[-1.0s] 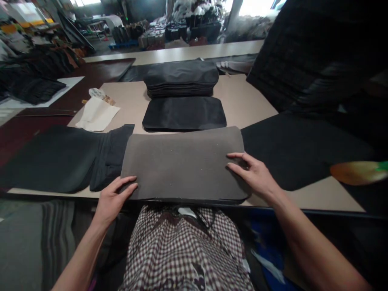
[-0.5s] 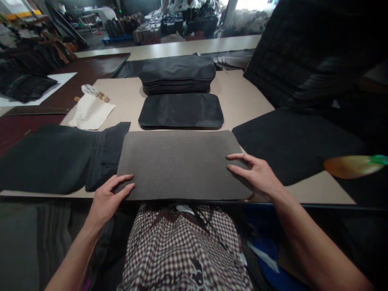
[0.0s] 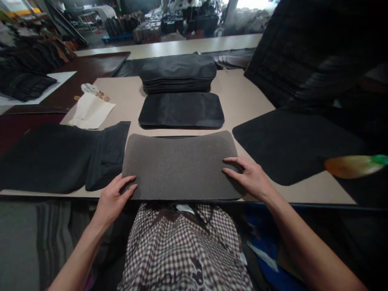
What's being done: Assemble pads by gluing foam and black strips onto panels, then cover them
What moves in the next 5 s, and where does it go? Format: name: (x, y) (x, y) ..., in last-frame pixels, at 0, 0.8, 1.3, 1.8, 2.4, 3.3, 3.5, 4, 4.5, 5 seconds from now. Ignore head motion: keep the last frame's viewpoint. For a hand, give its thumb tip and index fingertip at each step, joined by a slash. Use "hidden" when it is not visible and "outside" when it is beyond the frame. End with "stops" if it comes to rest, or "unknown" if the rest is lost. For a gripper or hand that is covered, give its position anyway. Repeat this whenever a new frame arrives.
left hand: (135, 186)/(135, 178) (132, 181)/(136, 176) (132, 181)/(135, 177) (131, 181)/(132, 176) (149, 167)/(152, 157) (142, 144)/(140, 141) (142, 144)/(139, 143) (142, 143)/(141, 141) (139, 143)/(138, 142) (141, 144)/(140, 137)

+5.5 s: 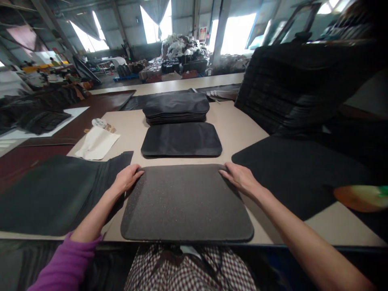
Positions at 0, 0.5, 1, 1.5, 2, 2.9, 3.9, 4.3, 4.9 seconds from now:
left hand: (142, 172)/(140, 172) (143, 171)/(140, 172) (143, 171)/(140, 170) (157, 169)/(160, 163) (173, 215)/(178, 198) (178, 165)/(175, 166) (188, 189)/(189, 174) (182, 186)/(185, 176) (200, 169)/(198, 167)
right hand: (222, 171)/(227, 173) (221, 170)/(227, 172) (219, 169)/(226, 171) (222, 169)/(222, 157) (204, 220)/(192, 211) (185, 230)/(176, 224) (191, 210)/(185, 204) (192, 192)/(186, 187) (195, 210)/(189, 201)

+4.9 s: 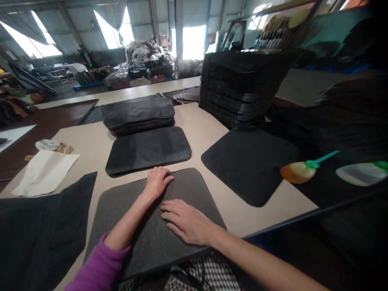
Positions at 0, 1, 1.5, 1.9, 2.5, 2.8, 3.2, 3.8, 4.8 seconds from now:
left hand: (172, 177)/(170, 175) (174, 174)/(173, 169) (175, 174)/(179, 174) (172, 191)/(173, 177) (153, 200)/(151, 184) (154, 198)/(152, 183) (112, 217)/(107, 202) (106, 220)/(108, 212) (136, 205)/(131, 188)
right hand: (169, 226)/(162, 218) (169, 226)/(162, 217) (168, 226)/(164, 216) (172, 218)/(163, 211) (165, 197)/(170, 181) (188, 192)/(196, 178) (183, 199)/(182, 184) unknown

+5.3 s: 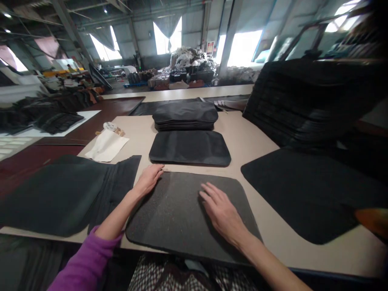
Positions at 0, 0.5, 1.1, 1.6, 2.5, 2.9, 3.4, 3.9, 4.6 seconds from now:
left hand: (163, 172)/(166, 167) (169, 173)/(168, 174) (173, 185)/(177, 173) (170, 189)/(173, 175) (175, 241)/(185, 223) (168, 265)/(180, 237) (207, 214)/(212, 203) (213, 246)/(223, 227) (227, 256)/(226, 246)
right hand: (207, 205)/(199, 196) (166, 232)/(159, 222) (166, 231)/(158, 222) (180, 205)/(171, 204) (182, 186)/(178, 179) (182, 182)/(177, 178) (209, 183)/(202, 180) (216, 186)/(204, 179) (214, 185)/(205, 181)

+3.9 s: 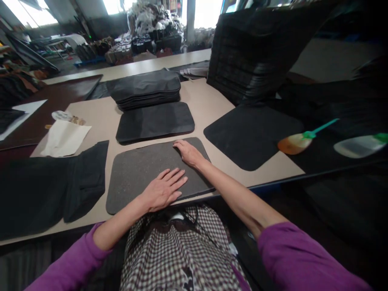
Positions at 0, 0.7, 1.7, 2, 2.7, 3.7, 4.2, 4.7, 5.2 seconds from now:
left hand: (181, 194)/(188, 179) (192, 197)/(191, 191) (187, 184)/(188, 185) (188, 195)/(195, 187) (190, 200)/(196, 196) (206, 188)/(208, 191) (207, 200)/(210, 193) (186, 196)/(194, 186) (172, 176)/(169, 161)
right hand: (183, 150)/(172, 147) (182, 149)/(173, 148) (182, 149)/(174, 150) (183, 149)/(174, 149) (183, 149)/(174, 149) (183, 149)/(175, 149) (182, 149)/(176, 148) (182, 172)/(178, 164) (194, 191)/(202, 172)

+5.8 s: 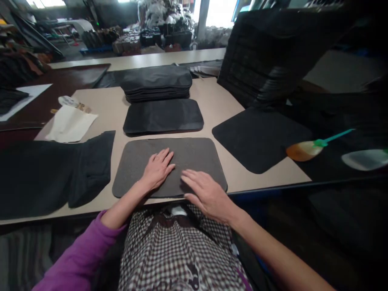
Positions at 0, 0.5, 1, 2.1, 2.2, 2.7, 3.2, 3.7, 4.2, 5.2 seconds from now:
left hand: (174, 166)/(174, 154) (172, 164)/(171, 151) (154, 158)/(158, 147) (156, 164)/(154, 151) (167, 171)/(164, 155) (149, 190)/(138, 173) (144, 172)/(148, 157) (149, 144)/(149, 143) (149, 143)/(148, 143) (148, 146)/(150, 148)
right hand: (191, 196)/(184, 177) (179, 220)/(173, 191) (173, 200)/(164, 185) (168, 184)/(163, 177) (176, 171)/(172, 163) (179, 169)/(176, 159) (176, 174)/(168, 166) (162, 182)/(155, 173) stops

